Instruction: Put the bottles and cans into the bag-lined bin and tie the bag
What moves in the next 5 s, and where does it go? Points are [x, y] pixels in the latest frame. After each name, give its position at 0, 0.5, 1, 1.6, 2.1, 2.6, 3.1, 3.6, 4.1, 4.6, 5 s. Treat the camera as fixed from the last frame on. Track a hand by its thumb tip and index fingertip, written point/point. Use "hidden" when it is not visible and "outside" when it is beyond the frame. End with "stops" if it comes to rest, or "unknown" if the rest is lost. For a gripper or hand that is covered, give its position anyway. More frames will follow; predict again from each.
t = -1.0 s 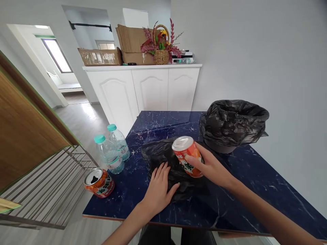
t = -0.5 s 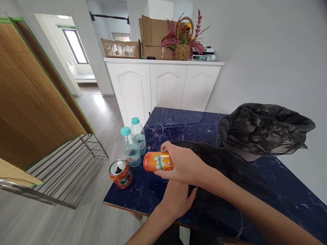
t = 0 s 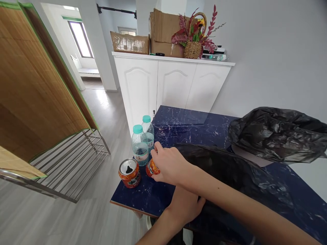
orange soda can: [153, 167] [148, 165] [150, 165] [149, 162] stops
spare black plastic bag: [225, 178] [225, 178] [225, 178] [234, 184] [315, 220] [234, 216] [277, 240] outside [294, 244] [284, 235] [252, 220]
left hand: [203, 196]/[203, 177] [203, 195]/[205, 180] [202, 194]/[205, 178] [196, 161]/[200, 149] [260, 224]/[270, 209] [200, 156]/[189, 148] [209, 175]/[213, 160] [202, 187]/[197, 171] [220, 175]/[211, 170] [185, 192]/[184, 177] [204, 204]/[208, 184]
right hand: [153, 176]/[156, 160] [146, 178]/[151, 157] [149, 183]/[155, 157] [219, 176]/[212, 172] unknown

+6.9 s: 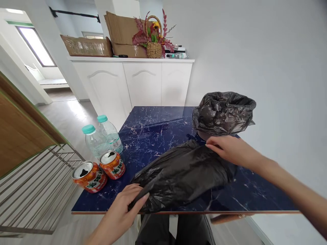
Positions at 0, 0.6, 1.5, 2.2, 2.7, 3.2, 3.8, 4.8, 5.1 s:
spare black plastic bag: [181, 175] [173, 173] [163, 169] [163, 182] [183, 168] [182, 165] [183, 160] [179, 167] [181, 164]
left hand: [147, 196]/[149, 203] [164, 208]/[164, 181] [144, 200]/[145, 176] [116, 216]/[138, 200] [176, 195]/[187, 182] [188, 181]/[190, 165] [172, 193]/[174, 166] [180, 171]/[183, 156] [172, 169]/[176, 156]
right hand: [210, 143]/[210, 144] [180, 182]/[173, 164] [160, 171]/[160, 156] [170, 206]/[164, 171] [189, 163]/[178, 166] [179, 163]/[177, 147] [194, 180]/[182, 175] [180, 163]/[174, 153] [185, 161]/[186, 150]

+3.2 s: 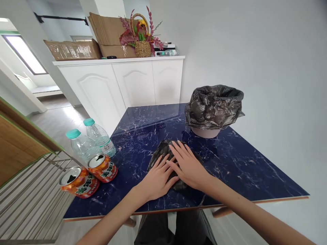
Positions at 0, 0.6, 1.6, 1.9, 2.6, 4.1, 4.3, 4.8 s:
spare black plastic bag: [174, 163] [175, 159] [172, 166] [174, 163] [195, 155] [231, 150] stops
left hand: [179, 179]/[182, 163] [164, 193]/[166, 166] [172, 170]/[174, 155] [164, 168]/[168, 155] [161, 173]/[164, 162] [151, 177]/[152, 159] [151, 177]/[152, 159] [149, 178]/[149, 161]
right hand: [170, 162]/[168, 146] [185, 178]/[174, 174] [173, 161]/[167, 152] [178, 159]/[178, 148] [201, 150]/[204, 145] [203, 163]/[200, 167] stops

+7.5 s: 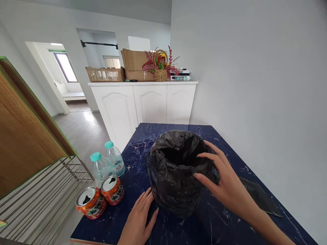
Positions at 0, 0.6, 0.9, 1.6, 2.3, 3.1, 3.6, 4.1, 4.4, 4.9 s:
clear bottle with teal cap: [115, 159] [115, 159] [115, 160] [139, 158] [171, 155] [172, 160] stops
clear bottle with teal cap: [102, 169] [102, 169] [102, 169] [102, 169] [102, 169] [102, 169] [100, 150] [184, 155] [178, 165] [178, 165]
small mauve waste bin: [178, 176] [181, 170] stops
black bin liner bag: [179, 168] [183, 163] stops
left hand: [156, 211]/[158, 191] [103, 149]/[100, 144] [115, 146]/[111, 141] unknown
right hand: [196, 172]/[196, 157] [208, 203]/[205, 200] [206, 205]/[203, 201] [203, 203]/[201, 203] [203, 202]/[202, 203] [203, 204]/[201, 203] [203, 204]/[201, 204] [202, 200]/[199, 202] stops

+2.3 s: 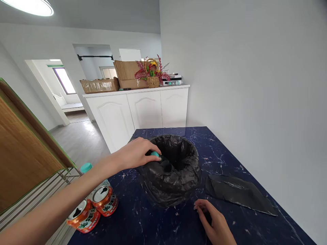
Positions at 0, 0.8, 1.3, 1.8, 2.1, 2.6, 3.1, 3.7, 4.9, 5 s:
orange soda can: [105, 201] [105, 201] [105, 201] [105, 201] [105, 201] [105, 205] [110, 191] [171, 160] [171, 160] hidden
orange soda can: [84, 217] [84, 217] [84, 217] [84, 217] [84, 217] [84, 217] [84, 217] [84, 217] [162, 153] [173, 165]
clear bottle with teal cap: [96, 182] [96, 182] [91, 162] [173, 161] [169, 172] [169, 172] [169, 172] hidden hidden hidden
left hand: [161, 158]/[162, 155] [121, 153]/[125, 146] [90, 159]/[88, 151] [178, 162]/[181, 152] [145, 142]/[151, 138] [107, 201]/[115, 189] [106, 192]/[110, 176] [148, 160]/[145, 136] [160, 150]/[155, 137] [161, 150]/[156, 136]

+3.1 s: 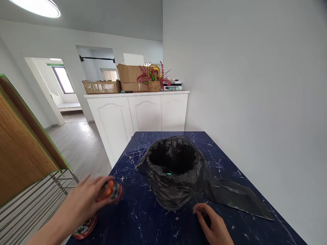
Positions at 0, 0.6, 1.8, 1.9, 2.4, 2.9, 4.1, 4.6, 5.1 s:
orange soda can: [111, 191] [175, 160] [175, 160] hidden hidden hidden hidden hidden hidden
orange soda can: [84, 227] [84, 227] [168, 153] [178, 165] [178, 165] [178, 165] hidden hidden hidden
black bin liner bag: [173, 170] [173, 170] [173, 170] [173, 170] [173, 170] [173, 168] [174, 137] [166, 128] [127, 89]
left hand: [107, 193]/[111, 177] [153, 160]/[150, 137] [166, 150]/[160, 138] [167, 150]/[161, 137] [138, 162]/[142, 168] [148, 150]/[145, 151] [149, 106]/[143, 107] [123, 85]/[111, 93] outside
right hand: [197, 210]/[194, 211] [197, 208]/[194, 211] [198, 209]/[195, 211] [198, 208]/[195, 211] [197, 209]/[194, 210] [201, 161]/[203, 149] [203, 117]/[205, 116] [206, 85]/[215, 87] [240, 21]/[262, 11]

